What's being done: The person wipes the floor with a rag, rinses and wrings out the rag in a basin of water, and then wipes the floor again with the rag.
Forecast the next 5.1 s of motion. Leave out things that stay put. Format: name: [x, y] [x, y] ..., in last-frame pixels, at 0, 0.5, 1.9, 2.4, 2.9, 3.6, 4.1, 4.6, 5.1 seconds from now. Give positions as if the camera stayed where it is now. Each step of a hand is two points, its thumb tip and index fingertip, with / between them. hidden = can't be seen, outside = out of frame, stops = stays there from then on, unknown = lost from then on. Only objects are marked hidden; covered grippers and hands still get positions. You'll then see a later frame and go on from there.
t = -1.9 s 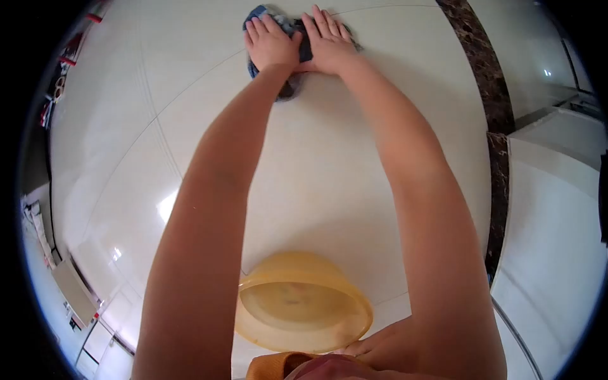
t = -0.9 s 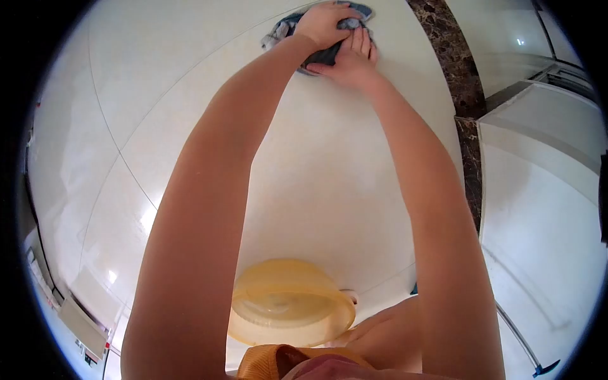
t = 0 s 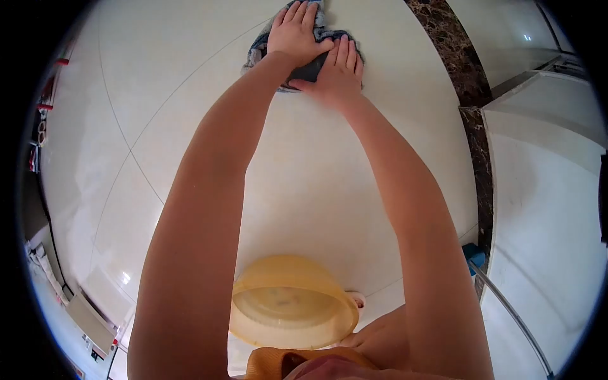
blue-gray rag: [306, 52] [305, 41] [307, 47] [306, 52] [309, 118] [299, 82] [292, 50] stops
left hand: [316, 32]/[313, 5] [331, 34]/outside [317, 52]/[303, 21] [319, 45]/[316, 26] [319, 112]/[306, 90] [312, 76]/[280, 48] [293, 33]/[254, 19] [297, 28]/[253, 19] [303, 27]/[255, 16]
right hand: [292, 82]/[338, 40] [294, 81]/[339, 39] [293, 83]/[337, 38] [294, 87]/[331, 41] [307, 162]/[326, 105] [310, 95]/[312, 39] [290, 21]/outside [297, 2]/[308, 2] [305, 9]/[311, 17]

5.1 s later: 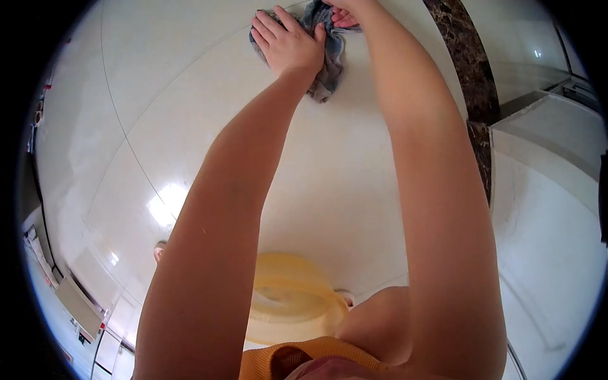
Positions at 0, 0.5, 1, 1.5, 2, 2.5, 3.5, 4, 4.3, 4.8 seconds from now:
blue-gray rag: [312, 44] [312, 42] [318, 43] [324, 46] [325, 47] [334, 54] [371, 160] [423, 98] [428, 127] [338, 216]
left hand: [325, 23]/[275, 5] [325, 22]/[281, 2] [324, 26]/[290, 2] [331, 29]/outside [333, 29]/[307, 0] [352, 37]/[298, 2] [389, 166]/[367, 111] [437, 87]/[443, 51] [441, 125]/[450, 105] [326, 225]/[354, 224]
right hand: [327, 3]/[332, 13] outside/[327, 8] [346, 21]/[347, 29] [328, 4]/[335, 17] [331, 6]/[334, 17] [359, 58]/[364, 40] [370, 191]/[401, 164] [412, 103]/[443, 89] [414, 143]/[439, 124] [338, 246]/[341, 235]

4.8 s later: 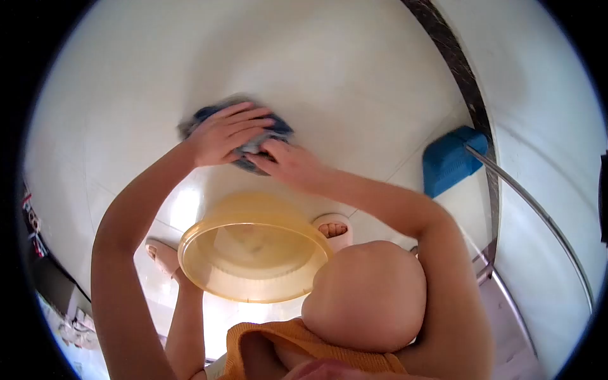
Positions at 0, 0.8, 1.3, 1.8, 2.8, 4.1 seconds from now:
blue-gray rag: [243, 133] [201, 145] [388, 97] [246, 160] [183, 148] [344, 264]
left hand: [239, 151]/[264, 132] [192, 142]/[170, 134] [407, 103]/[407, 93] [257, 174]/[268, 163] [171, 222]/[163, 212] [350, 301]/[346, 295]
right hand: [263, 167]/[259, 153] [180, 128]/[160, 134] [408, 114]/[422, 97] [269, 189]/[276, 163] [182, 210]/[174, 186] [347, 301]/[343, 293]

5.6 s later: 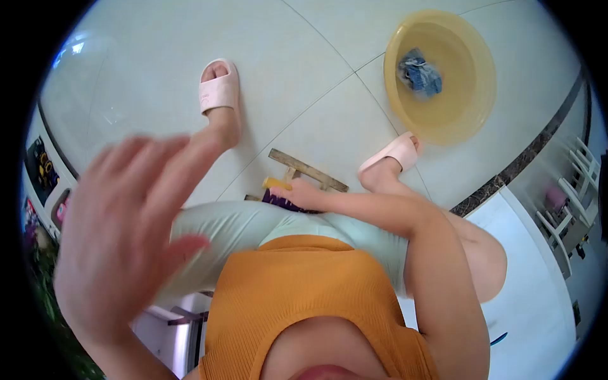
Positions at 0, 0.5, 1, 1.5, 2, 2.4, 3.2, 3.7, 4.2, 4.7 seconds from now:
small wooden folding stool: [295, 186] [246, 210] [255, 228] [255, 228] [255, 228] [255, 228] [264, 230] [300, 249] [287, 257] [287, 257]
left hand: [185, 248]/[205, 144] [217, 139]/[244, 88] [233, 299]/[247, 272] [176, 299]/[165, 302] [201, 287]/[197, 284] [244, 298]/[234, 293] [256, 238]/[271, 239] [288, 259]/[297, 259] [298, 275]/[305, 261] [318, 234]/[316, 208]
right hand: [271, 192]/[284, 194] [214, 212]/[225, 217] [254, 212]/[263, 205] [344, 350]/[343, 350] [299, 303]/[304, 306] [307, 321]/[318, 319] [364, 277]/[379, 249] [355, 308]/[361, 297] [420, 311]/[428, 298] [412, 229]/[417, 214]

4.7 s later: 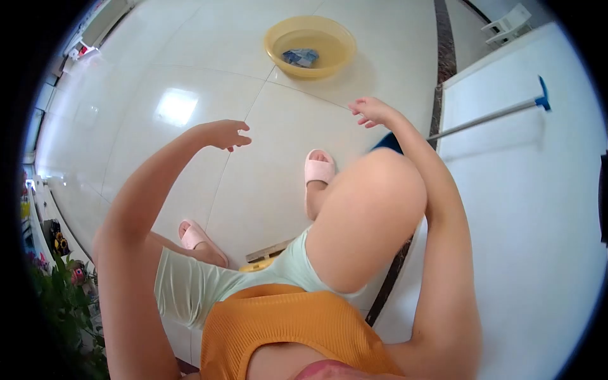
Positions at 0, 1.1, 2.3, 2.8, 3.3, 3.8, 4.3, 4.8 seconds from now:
blue-gray rag: [300, 58] [300, 58] [300, 58] [300, 58] [260, 199] [279, 212] [281, 208] [285, 201]
yellow plastic basin: [310, 47] [301, 65] [248, 188] [246, 195] [253, 191] stops
left hand: [248, 141]/[244, 131] [262, 69]/[264, 70] [260, 240]/[261, 233] [267, 224]/[270, 222] [264, 222]/[263, 216] [256, 207]/[255, 206] [252, 206]/[249, 194] [240, 200]/[241, 196]
right hand: [348, 105]/[354, 105] [323, 75]/[323, 75] [291, 172]/[287, 169] [299, 142]/[293, 132] [257, 208]/[249, 192] [267, 200]/[271, 189] [261, 200]/[257, 191] [280, 201]/[277, 194]

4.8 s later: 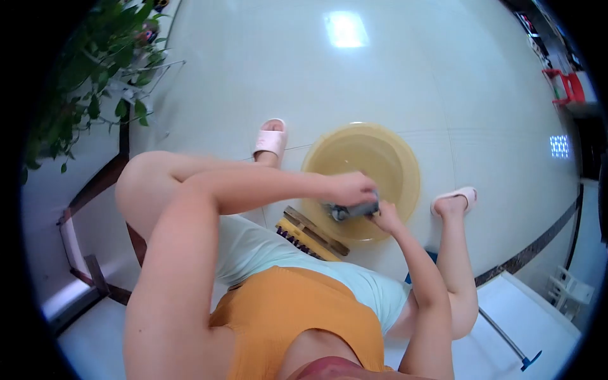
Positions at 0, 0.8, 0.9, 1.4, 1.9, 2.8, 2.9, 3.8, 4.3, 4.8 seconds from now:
blue-gray rag: [353, 205] [340, 194] [342, 192] [344, 190] [334, 195] [343, 180] [353, 184] [354, 187] [353, 197] [347, 195]
left hand: [372, 201]/[372, 195] [354, 166]/[352, 154] [358, 166]/[351, 157] [362, 166]/[354, 169] [355, 174]/[366, 159] [341, 169]/[344, 159] [349, 177]/[361, 163] [348, 170]/[344, 165] [360, 197]/[370, 177] [382, 202]/[384, 185]
right hand: [368, 216]/[372, 210] [371, 173]/[372, 179] [368, 170]/[368, 173] [378, 168]/[367, 170] [365, 188]/[357, 198] [363, 183]/[372, 178] [363, 190]/[375, 186] [381, 183]/[370, 184] [375, 189]/[386, 189] [368, 174]/[360, 176]

